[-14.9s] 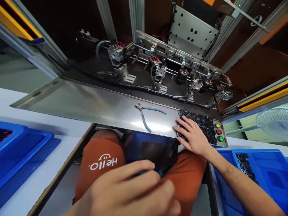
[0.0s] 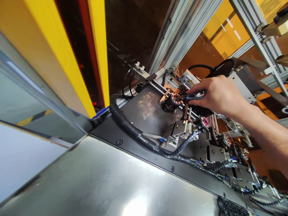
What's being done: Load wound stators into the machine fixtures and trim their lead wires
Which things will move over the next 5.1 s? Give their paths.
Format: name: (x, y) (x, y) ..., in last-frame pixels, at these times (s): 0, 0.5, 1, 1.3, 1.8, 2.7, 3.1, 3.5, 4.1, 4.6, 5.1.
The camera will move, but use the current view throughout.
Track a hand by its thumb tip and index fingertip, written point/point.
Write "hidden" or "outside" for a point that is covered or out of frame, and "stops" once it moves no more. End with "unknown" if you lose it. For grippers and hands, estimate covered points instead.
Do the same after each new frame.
blue-handled wire cutters: (190, 97) (183, 168) (116, 181) (120, 185) stops
red wound stator: (206, 122) (206, 122) (206, 122) (206, 122) (206, 122) (206, 122) (206, 122) (206, 122) (206, 122) (205, 123) (200, 118)
copper wound stator: (226, 142) (226, 142) (226, 142) (226, 142) (217, 135) (211, 133) (215, 135) (256, 158) outside stops
copper wound stator: hidden (245, 155) (245, 155) (241, 154) (236, 151) (233, 150) (235, 150) (267, 163) outside stops
right hand: (188, 99)/(187, 93) outside/(186, 166) outside/(143, 211) (270, 166)/(261, 157) (236, 156)/(235, 152) (233, 154)/(234, 151) (234, 152)/(236, 150) (272, 170)/(264, 163) outside (207, 129)/(206, 121) (198, 124)/(199, 121)

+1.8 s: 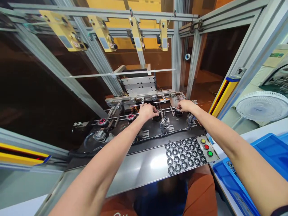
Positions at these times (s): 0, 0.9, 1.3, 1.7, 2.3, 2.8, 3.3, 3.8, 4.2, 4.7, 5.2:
red wound stator: (102, 122) (102, 122) (102, 122) (102, 122) (102, 122) (101, 120) (108, 120) (108, 119) (107, 119) stops
copper wound stator: (156, 112) (156, 113) (157, 112) (155, 111) (138, 181) stops
copper wound stator: (179, 108) (178, 109) (178, 108) (175, 104) (146, 178) stops
left hand: (159, 114)/(154, 111) (157, 115)/(155, 112) (159, 113)/(155, 112) (154, 115)/(152, 115) (135, 187)/(133, 178) (102, 121)/(99, 117) (108, 124)/(107, 121) (106, 123)/(108, 120) (104, 123)/(108, 121) (106, 122)/(107, 120) (103, 123)/(107, 120)
right hand: (179, 112)/(180, 109) (177, 112)/(179, 109) (176, 110)/(179, 107) (175, 107)/(175, 106) (149, 175)/(148, 168) (133, 118)/(132, 114) (135, 118)/(137, 115) stops

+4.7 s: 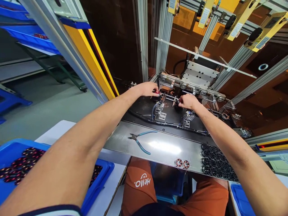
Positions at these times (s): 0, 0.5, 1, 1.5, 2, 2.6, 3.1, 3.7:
red wound stator: (157, 92) (156, 93) (157, 90) (169, 135) (162, 159) stops
red wound stator: (180, 101) (181, 100) (181, 100) (187, 121) (169, 159) stops
left hand: (158, 96)/(157, 94) (155, 95)/(157, 94) (158, 92)/(156, 91) (171, 136)/(170, 136) (164, 163)/(163, 161) (202, 178)/(197, 166) (205, 170)/(200, 164) (204, 171)/(203, 166)
right hand: (178, 104)/(182, 102) (179, 104)/(182, 102) (180, 103)/(181, 101) (188, 123)/(186, 121) (169, 161)/(170, 161) (220, 175)/(219, 173) (210, 171)/(211, 169) (212, 174)/(212, 169)

